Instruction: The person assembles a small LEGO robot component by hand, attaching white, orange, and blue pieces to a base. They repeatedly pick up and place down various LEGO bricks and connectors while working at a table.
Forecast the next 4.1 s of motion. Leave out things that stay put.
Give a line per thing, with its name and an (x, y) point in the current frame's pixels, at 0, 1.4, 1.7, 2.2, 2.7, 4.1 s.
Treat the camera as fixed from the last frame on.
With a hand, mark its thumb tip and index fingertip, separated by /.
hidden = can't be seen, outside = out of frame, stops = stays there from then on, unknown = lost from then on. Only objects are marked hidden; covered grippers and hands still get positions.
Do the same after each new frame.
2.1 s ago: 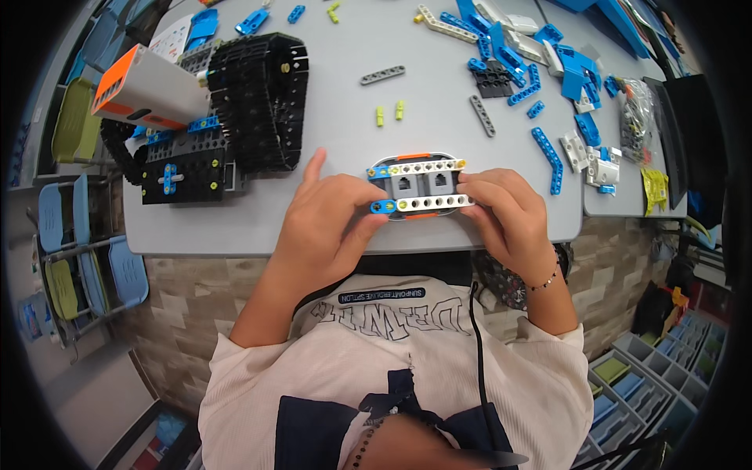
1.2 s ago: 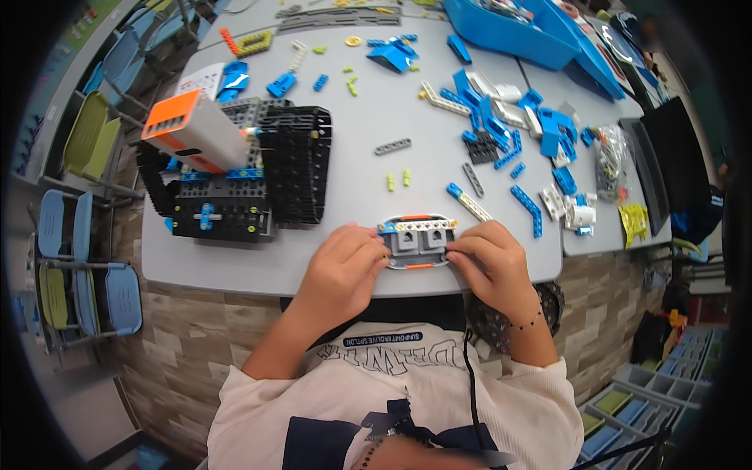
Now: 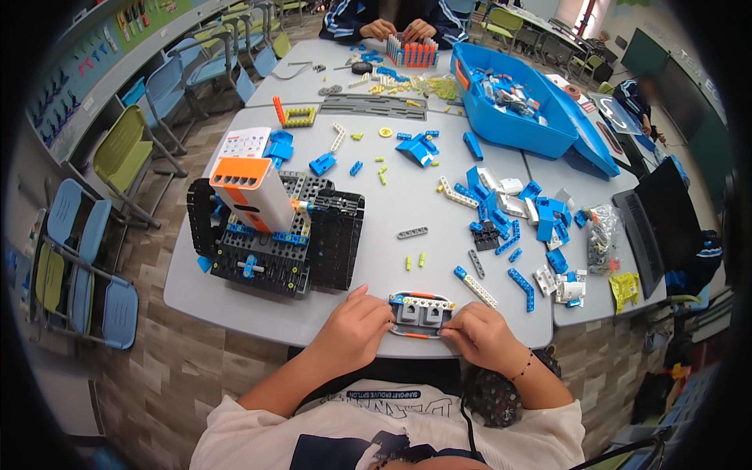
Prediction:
white, grey and orange robot head module: (419, 315) (409, 313) (406, 312) (409, 312) (410, 308) (413, 292)
left hand: (385, 326)/(389, 321) (377, 327)/(380, 322) (374, 326)/(377, 320) (379, 328)/(380, 322) (379, 323)/(382, 316) (402, 195)/(384, 184)
right hand: (442, 335)/(451, 329) (440, 333)/(442, 322) (440, 331)/(443, 321) (429, 351)/(433, 345) (402, 354)/(402, 346) (416, 214)/(427, 209)

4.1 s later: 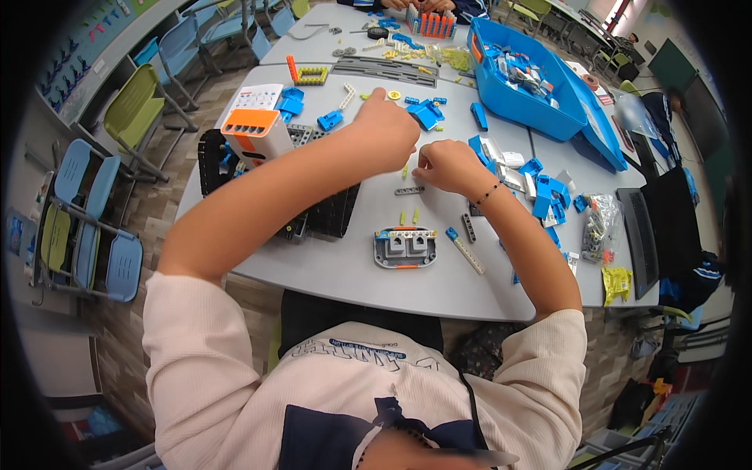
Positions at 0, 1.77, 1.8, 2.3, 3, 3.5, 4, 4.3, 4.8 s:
yellow connector pin: hidden hidden hidden hidden (392, 311) (373, 248) (374, 254) stops
yellow connector pin: hidden hidden hidden (430, 87) (413, 307) (463, 272) hidden hidden hidden
left hand: (404, 154)/(388, 143) (403, 328)/(436, 316) (402, 328)/(436, 316) (394, 324)/(421, 312) (390, 318)/(390, 305) (369, 245)/(371, 240) (369, 254)/(371, 247) (368, 258)/(371, 250) (369, 261)/(372, 253)
right hand: (417, 175)/(428, 172) (400, 67)/(401, 66) (399, 67)/(401, 66) (432, 77)/(424, 85) (394, 317)/(396, 305) (458, 280)/(462, 258) (433, 279)/(430, 268) stops

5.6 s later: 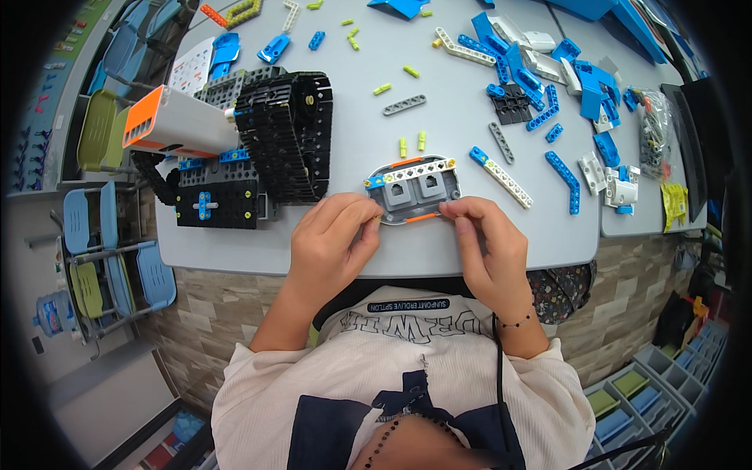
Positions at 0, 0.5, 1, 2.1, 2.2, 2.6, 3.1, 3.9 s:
white beam with blue end: (501, 177) (501, 177) (501, 177) (501, 177) (501, 177) (501, 177) (510, 170) (462, 221)
yellow connector pin: hidden (476, 212) (504, 197) (467, 206) stops
right hand: (464, 219)/(455, 206) (471, 212)/(467, 197) (504, 208)/(501, 188) (473, 214)/(477, 201) (470, 214)/(476, 203) (470, 213)/(471, 203) (512, 195)/(524, 165) (477, 227)/(487, 212)

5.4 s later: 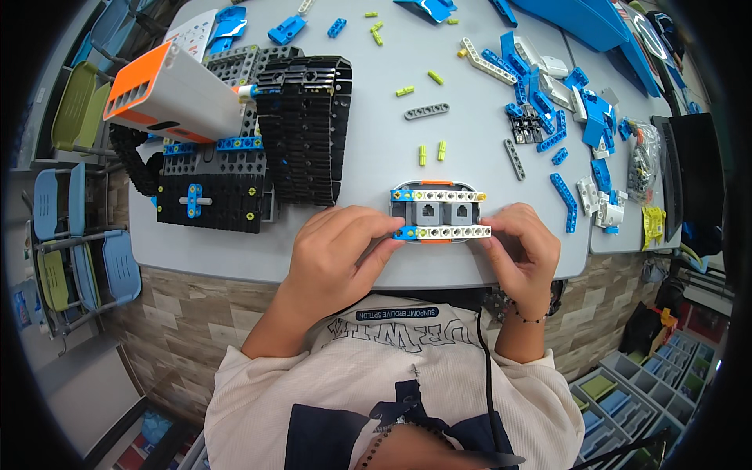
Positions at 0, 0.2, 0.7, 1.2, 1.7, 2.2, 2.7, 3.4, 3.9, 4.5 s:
white, grey and orange robot head module: (437, 213) (436, 212) (435, 213) (434, 215) (432, 208) (436, 224) (424, 244) (425, 246) (425, 252) (422, 259)
white beam with blue end: (443, 233) (441, 232) (439, 233) (436, 232) (434, 224) (431, 237) (412, 253) (414, 258) (414, 262) (410, 270)
grey five-hole beam: (515, 160) (515, 160) (515, 160) (515, 160) (515, 160) (515, 160) (486, 173) (410, 213) (412, 210) (414, 218)
yellow connector pin: hidden hidden (392, 237) (393, 238) (391, 226) (392, 221) hidden hidden hidden hidden
yellow connector pin: hidden hidden (482, 233) (479, 232) (475, 223) (467, 249) (431, 286) (432, 292) (432, 297) (424, 305)
left hand: (396, 241)/(395, 225) (395, 241)/(396, 224) (391, 244)/(391, 226) (387, 245)/(390, 228) (385, 235)/(385, 223) (384, 225)/(390, 215) (389, 228)/(392, 202) (395, 232)/(394, 212) (392, 230)/(389, 217) (395, 235)/(391, 221)
right hand: (481, 236)/(489, 223) (480, 234)/(486, 223) (479, 238)/(488, 227) (481, 235)/(486, 225) (475, 229)/(481, 219) (519, 181)/(525, 169) (483, 174)/(480, 153) (425, 203)/(426, 195) (432, 193)/(424, 190) (437, 208)/(431, 202)

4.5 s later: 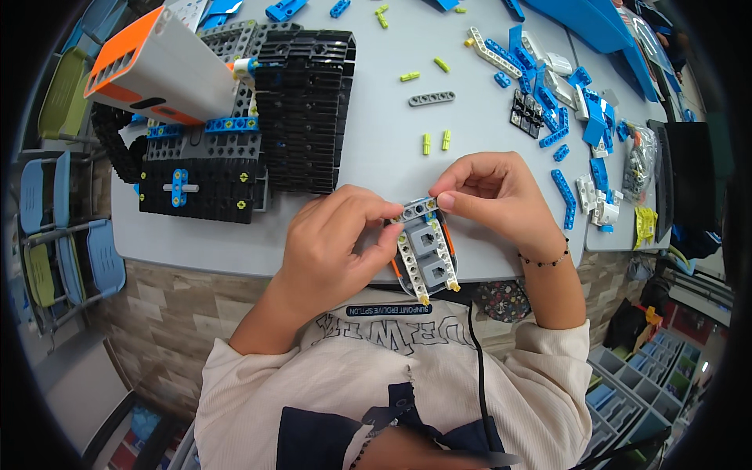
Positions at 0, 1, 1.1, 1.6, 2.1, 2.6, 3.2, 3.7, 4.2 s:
white, grey and orange robot head module: (423, 253) (420, 286) (422, 296) (378, 276) (356, 265) (373, 322) (431, 223) stops
white beam with blue end: (411, 264) (408, 294) (405, 302) (393, 317) (382, 329) (373, 340) (419, 234) (423, 232) (425, 236)
grey five-hole beam: (417, 209) (404, 200) (400, 202) (401, 202) (401, 193) (395, 197) (432, 145) (421, 179) (425, 179)
yellow connector pin: (424, 301) (407, 331) (401, 336) hidden hidden hidden (450, 269) stops
left hand: (394, 227)/(392, 212) (386, 233)/(413, 206) (405, 276)/(421, 239) (363, 280)/(355, 258) (351, 281)/(340, 246) (351, 335)/(361, 296) (416, 243)/(402, 148) (414, 230)/(395, 148) (419, 232)/(415, 180)
right hand: (440, 200)/(432, 193) (426, 203)/(425, 192) (425, 207)/(426, 198) (427, 199)/(424, 190) (426, 185)/(412, 173) (418, 184)/(403, 179) (453, 141)/(438, 138) (440, 161)/(427, 162) (441, 169)/(433, 168)

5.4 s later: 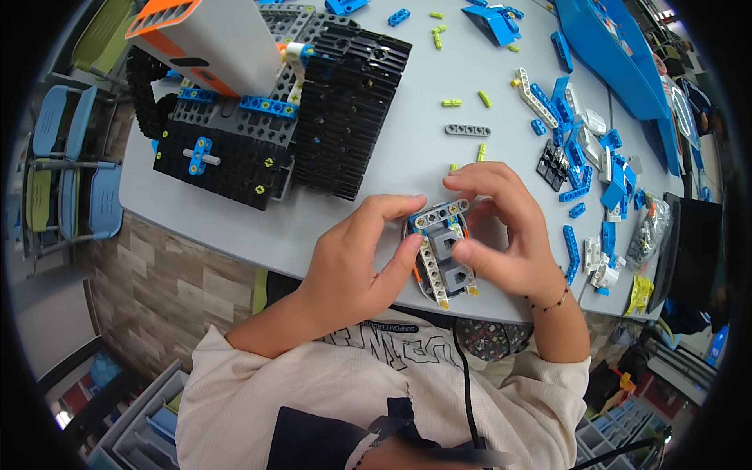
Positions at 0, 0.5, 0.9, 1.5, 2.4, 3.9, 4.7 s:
white, grey and orange robot head module: (439, 255) (445, 257) (442, 259) (434, 262) (446, 264) (561, 207) (474, 227)
white beam with blue end: (431, 268) (433, 277) (431, 275) (434, 284) (433, 283) hidden hidden
grey five-hole beam: (441, 214) (436, 224) (430, 230) (434, 232) (441, 234) hidden (454, 204)
yellow connector pin: hidden hidden hidden hidden (420, 244) hidden (454, 193)
left hand: (420, 244)/(414, 204) (417, 241)/(411, 224) (408, 243)/(408, 225) (415, 254)/(411, 241) (409, 249)/(419, 227) (458, 277)/(456, 182) (455, 275)/(430, 157)
right hand: (450, 252)/(454, 192) (433, 255)/(436, 220) (434, 262)/(432, 225) (436, 269)/(428, 231) (440, 276)/(447, 237) (574, 182)/(549, 165) (490, 228)/(478, 192)

